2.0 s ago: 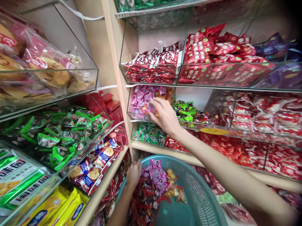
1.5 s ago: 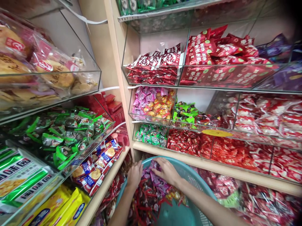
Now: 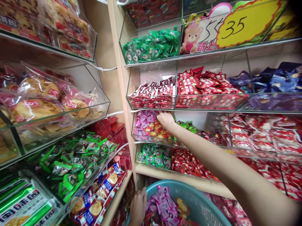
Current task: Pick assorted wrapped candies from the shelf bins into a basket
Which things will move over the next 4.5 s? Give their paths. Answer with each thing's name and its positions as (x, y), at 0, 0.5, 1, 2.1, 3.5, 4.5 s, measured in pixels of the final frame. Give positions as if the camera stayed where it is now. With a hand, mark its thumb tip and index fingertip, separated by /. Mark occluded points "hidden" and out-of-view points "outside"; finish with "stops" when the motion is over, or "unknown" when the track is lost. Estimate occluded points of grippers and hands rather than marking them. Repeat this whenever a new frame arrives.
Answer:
teal plastic basket: (179, 208) (183, 221) outside outside outside (176, 216)
pink wrapped candy: (158, 115) (155, 122) (161, 192) hidden hidden hidden
right hand: (161, 116)/(159, 117) (158, 128)/(152, 127) (162, 197)/(160, 197) (179, 217)/(176, 216) unknown

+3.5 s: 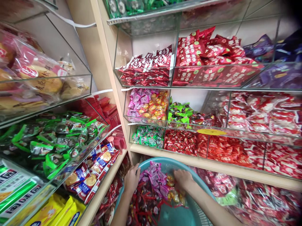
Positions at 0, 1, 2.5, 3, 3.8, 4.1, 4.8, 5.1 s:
teal plastic basket: (168, 196) (163, 184) (167, 197) (169, 190) (164, 175) (165, 176) (170, 186) (172, 197)
pink wrapped candy: hidden hidden hidden hidden (132, 96) (134, 96) (131, 96) (135, 131)

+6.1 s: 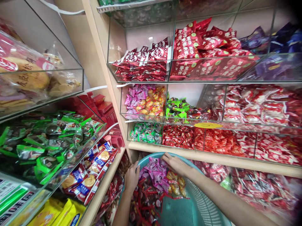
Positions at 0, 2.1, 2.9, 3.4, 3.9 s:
teal plastic basket: (170, 193) (171, 197) (170, 199) stops
handful of gold and red candies: (176, 184) (178, 195) (178, 204) (177, 203) (179, 198)
right hand: (166, 163)/(163, 162) (176, 191)/(171, 183) (171, 209)/(177, 203) (174, 216)/(180, 211) (174, 196)/(178, 196)

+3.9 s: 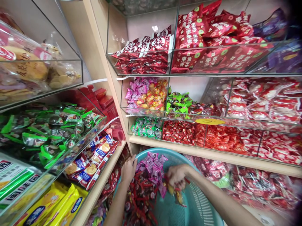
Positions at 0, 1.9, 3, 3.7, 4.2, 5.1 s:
teal plastic basket: (168, 191) (167, 191) (166, 189) (165, 189) (163, 180) (166, 178)
handful of gold and red candies: (175, 190) (176, 188) (173, 181) stops
left hand: (136, 159)/(136, 155) (137, 159)/(137, 155) (138, 161)/(138, 163) (143, 166)/(139, 169) (138, 150)/(137, 154) (139, 154)/(138, 158)
right hand: (171, 187)/(174, 188) (159, 181)/(162, 189) (158, 165)/(162, 172) (158, 166)/(163, 172) (157, 166)/(161, 172) (154, 102)/(154, 101)

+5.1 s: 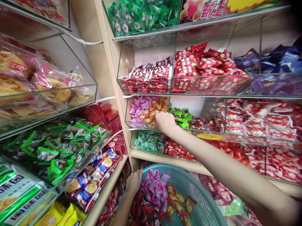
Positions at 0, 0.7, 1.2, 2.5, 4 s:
teal plastic basket: (171, 200) (175, 205) (174, 210) (169, 196) (174, 208)
gold wrapped candy: (155, 114) (159, 115) (175, 178) hidden hidden
gold wrapped candy: hidden hidden hidden (151, 118) (176, 178)
left hand: (142, 170)/(141, 175) (141, 172)/(139, 176) (141, 174)/(140, 177) (133, 182)/(133, 180) (125, 196)/(125, 191)
right hand: (158, 117)/(158, 116) (160, 119)/(161, 113) (178, 182)/(173, 173) (150, 122)/(150, 121) (178, 177)/(176, 182)

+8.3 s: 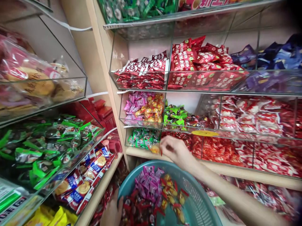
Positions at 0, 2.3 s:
right hand: (163, 147)/(165, 153) (152, 118)/(148, 118)

